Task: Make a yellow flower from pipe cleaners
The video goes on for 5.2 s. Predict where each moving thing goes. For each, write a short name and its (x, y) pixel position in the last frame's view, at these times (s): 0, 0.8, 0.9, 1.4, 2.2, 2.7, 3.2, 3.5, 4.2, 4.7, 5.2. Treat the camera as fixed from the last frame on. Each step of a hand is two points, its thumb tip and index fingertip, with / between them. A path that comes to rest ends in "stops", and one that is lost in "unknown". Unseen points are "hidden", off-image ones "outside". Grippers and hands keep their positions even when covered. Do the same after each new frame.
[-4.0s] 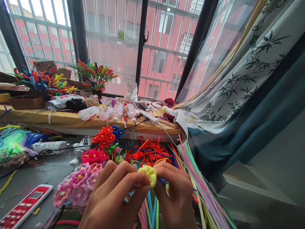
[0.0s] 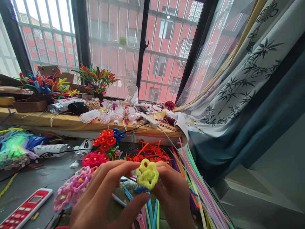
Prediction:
yellow pipe cleaner flower: (147, 174) (145, 182) (143, 181) (146, 194) (142, 190) (143, 195) (145, 198) (145, 200) (145, 199) (147, 197) (148, 197)
left hand: (147, 192)/(135, 164) (140, 179)/(143, 182) (141, 179)/(142, 185) (143, 183)/(144, 205) (139, 180)/(142, 197) (141, 184)/(145, 203) (140, 185)/(148, 207) (140, 187)/(145, 209) (139, 185)/(139, 209) (142, 184)/(143, 208) (150, 187)/(147, 205)
right hand: (145, 178)/(143, 184) (136, 183)/(135, 185) (138, 183)/(137, 184) (146, 219)/(142, 181) (158, 205)/(146, 174) (150, 183)/(152, 189) (150, 183)/(151, 192) (152, 185)/(150, 195) (151, 189)/(154, 197) (154, 186)/(151, 195) (155, 184)/(151, 192)

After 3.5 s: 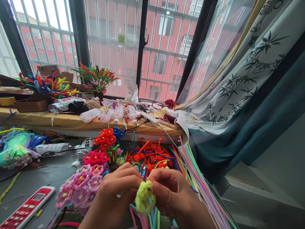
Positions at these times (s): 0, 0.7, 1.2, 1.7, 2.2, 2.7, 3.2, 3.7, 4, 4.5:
yellow pipe cleaner flower: (145, 197) (144, 196) (147, 194) (147, 194) (141, 185) (142, 190) (142, 191) (144, 173) (148, 172) (147, 173)
left hand: (140, 184)/(144, 206) (139, 182)/(139, 206) (142, 182)/(143, 205) (150, 184)/(147, 202) (146, 181)/(140, 199) (147, 184)/(139, 203) (147, 187)/(142, 203) (148, 180)/(145, 193) (140, 180)/(142, 169) (132, 181)/(142, 184)
right hand: (151, 182)/(150, 192) (150, 186)/(154, 194) (153, 183)/(151, 192) (154, 182)/(151, 189) (155, 193)/(148, 178) (126, 203)/(136, 179) (125, 215)/(137, 180) (149, 182)/(148, 183) (153, 180)/(151, 181) (151, 185)/(149, 187)

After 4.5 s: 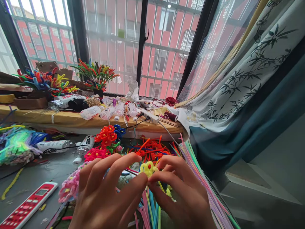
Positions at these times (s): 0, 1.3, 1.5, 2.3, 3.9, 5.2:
yellow pipe cleaner flower: (149, 170) (154, 170) (153, 169) (149, 180) (150, 167) (143, 165)
left hand: (133, 177)/(144, 181) (145, 179)/(143, 168) (152, 180)/(149, 175) (152, 181)/(149, 185) (130, 187)/(141, 173) (143, 166)/(146, 163)
right hand: (152, 181)/(151, 183) (160, 179)/(156, 184) (161, 181)/(155, 183) (138, 189)/(145, 173) (147, 173)/(148, 172) (142, 163)/(137, 167)

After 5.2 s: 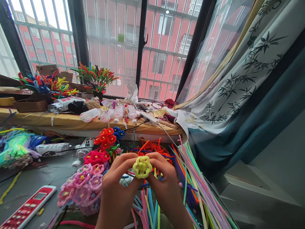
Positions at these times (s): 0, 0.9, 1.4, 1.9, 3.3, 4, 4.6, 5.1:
yellow pipe cleaner flower: (142, 167) (143, 172) (141, 172) (141, 171) (149, 172) (148, 174) (146, 180) (142, 175)
left hand: (142, 168)/(145, 165) (136, 168)/(143, 174) (138, 169)/(144, 173) (141, 170)/(146, 175) (145, 174)/(144, 182) (153, 180)/(146, 166) (152, 185)/(150, 172) (140, 177)/(144, 162)
right hand: (140, 165)/(136, 169) (149, 170)/(148, 174) (149, 170)/(145, 175) (153, 169)/(144, 167) (152, 169)/(147, 180) (142, 173)/(139, 184) (142, 178)/(136, 184) (145, 182)/(142, 165)

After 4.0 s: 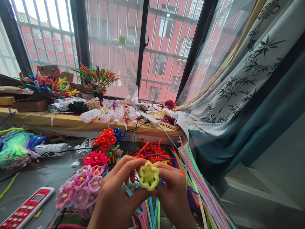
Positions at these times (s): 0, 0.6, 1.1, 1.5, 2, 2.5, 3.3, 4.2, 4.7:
yellow pipe cleaner flower: (149, 176) (147, 182) (143, 177) (145, 178) (146, 181) (145, 179) (145, 173) (150, 177) (144, 172)
left hand: (154, 182)/(148, 168) (153, 188)/(151, 174) (141, 179)/(145, 164) (140, 184)/(145, 167) (140, 186)/(147, 174) (142, 184)/(145, 174) (143, 181)/(141, 169) (152, 183)/(150, 167) (150, 177)/(147, 169)
right hand: (144, 175)/(140, 187) (143, 180)/(137, 186) (147, 184)/(144, 167) (144, 189)/(146, 168) (147, 188)/(144, 170) (148, 185)/(143, 166) (146, 180)/(145, 161) (151, 171)/(141, 173) (146, 175)/(142, 182)

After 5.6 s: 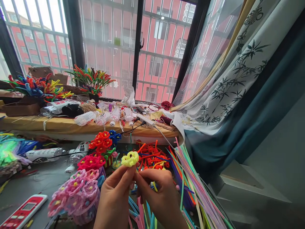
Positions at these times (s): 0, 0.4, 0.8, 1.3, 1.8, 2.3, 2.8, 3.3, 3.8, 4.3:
yellow pipe cleaner flower: (130, 160) (132, 160) (135, 160) (133, 171) (141, 196) (174, 220) outside outside outside (181, 224)
left hand: (135, 167)/(133, 164) (134, 166)/(134, 167) (138, 166)/(138, 165) (134, 179)/(134, 177) (143, 203)/(143, 198) outside outside outside outside (146, 175)/(142, 169)
right hand: (133, 176)/(132, 197) (134, 177)/(137, 197) (134, 179)/(140, 199) (135, 194)/(135, 202) (146, 228)/outside outside outside outside outside outside

